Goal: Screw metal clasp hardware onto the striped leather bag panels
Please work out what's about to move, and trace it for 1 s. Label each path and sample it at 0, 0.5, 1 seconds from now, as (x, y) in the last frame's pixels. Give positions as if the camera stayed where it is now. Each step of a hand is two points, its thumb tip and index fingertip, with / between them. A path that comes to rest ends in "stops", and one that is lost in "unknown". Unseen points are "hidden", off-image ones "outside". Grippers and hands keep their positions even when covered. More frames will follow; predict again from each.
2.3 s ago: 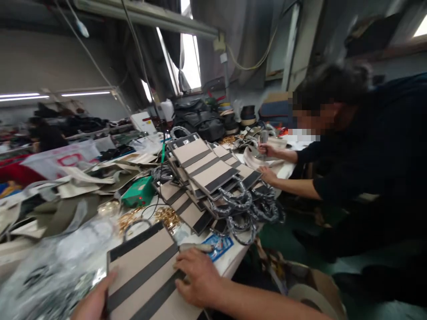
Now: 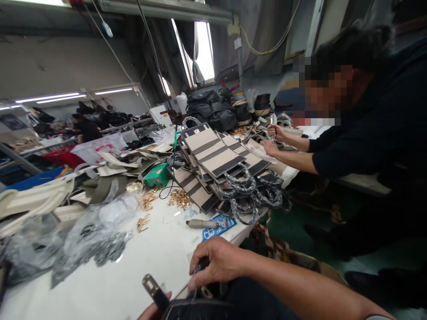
striped beige and black bag panel with handles: (190, 311) (179, 290) (176, 308)
right hand: (186, 299)/(190, 279) (181, 305)/(178, 281) (176, 296)/(174, 273)

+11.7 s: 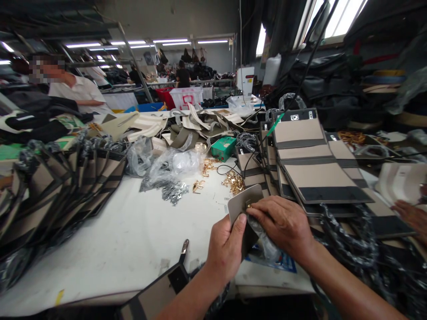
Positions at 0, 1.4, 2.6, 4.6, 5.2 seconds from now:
striped beige and black bag panel with handles: (157, 297) (157, 297) (157, 297) (173, 293) outside
left hand: (244, 216)/(251, 219) (253, 217)/(256, 214) (251, 218)/(251, 226) (196, 278)/(193, 260) (198, 293)/(191, 267)
right hand: (251, 209)/(253, 211) (263, 241)/(262, 232) (262, 239)/(260, 237) (285, 288)/(279, 280) (213, 284)/(210, 275)

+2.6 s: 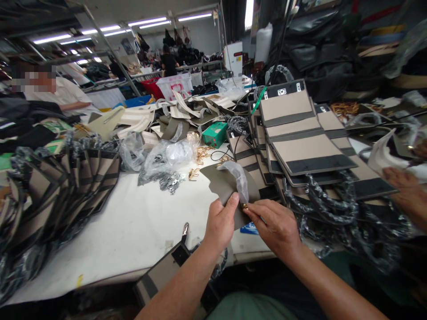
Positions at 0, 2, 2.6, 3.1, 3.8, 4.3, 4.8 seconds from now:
striped beige and black bag panel with handles: (167, 280) (179, 268) (186, 310) (187, 308) (187, 302) (194, 292) (195, 294)
left hand: (237, 195)/(239, 203) (195, 253)/(192, 239) (199, 265)/(191, 245) (192, 278)/(187, 262) (200, 261)/(200, 253) (205, 246)/(204, 241) (202, 274)/(203, 252)
right hand: (249, 212)/(247, 210) (267, 249)/(261, 242) (211, 256)/(208, 250) (216, 270)/(213, 261) (230, 265)/(230, 254) (212, 249)/(210, 243) (212, 249)/(211, 242)

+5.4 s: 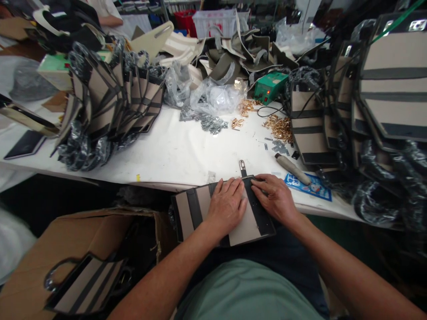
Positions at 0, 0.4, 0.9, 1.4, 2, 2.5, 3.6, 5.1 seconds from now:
striped beige and black bag panel with handles: (225, 214) (222, 214) (221, 217) (215, 208) (211, 205) (211, 209) (213, 215) (218, 211)
small gold clasp piece: hidden hidden hidden hidden (262, 125) (246, 144) (250, 145) (250, 145)
small silver backing plate: hidden hidden hidden hidden hidden hidden (222, 125) (259, 201)
right hand: (254, 187)/(250, 183) (254, 188)/(248, 182) (252, 175)/(248, 173) (272, 131)/(270, 132) (260, 126)/(259, 128) (247, 144)/(247, 145) (224, 128)/(223, 128) (259, 204)/(256, 201)

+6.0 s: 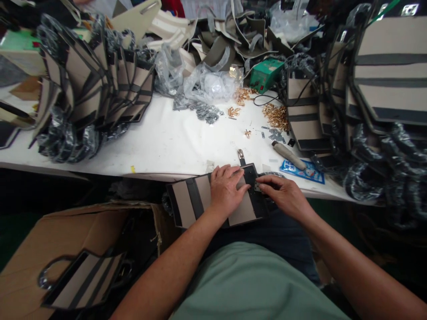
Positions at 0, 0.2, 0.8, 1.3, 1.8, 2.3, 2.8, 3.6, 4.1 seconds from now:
small silver backing plate: (258, 187) (253, 191) (253, 188) (250, 191) stops
right hand: (259, 187)/(254, 184) (255, 190)/(251, 188) (255, 187)/(252, 186) (253, 189)/(251, 189) (253, 193)/(250, 189) (252, 194)/(249, 188) (253, 195)/(250, 188) (254, 195)/(251, 191) (259, 142)/(258, 140)

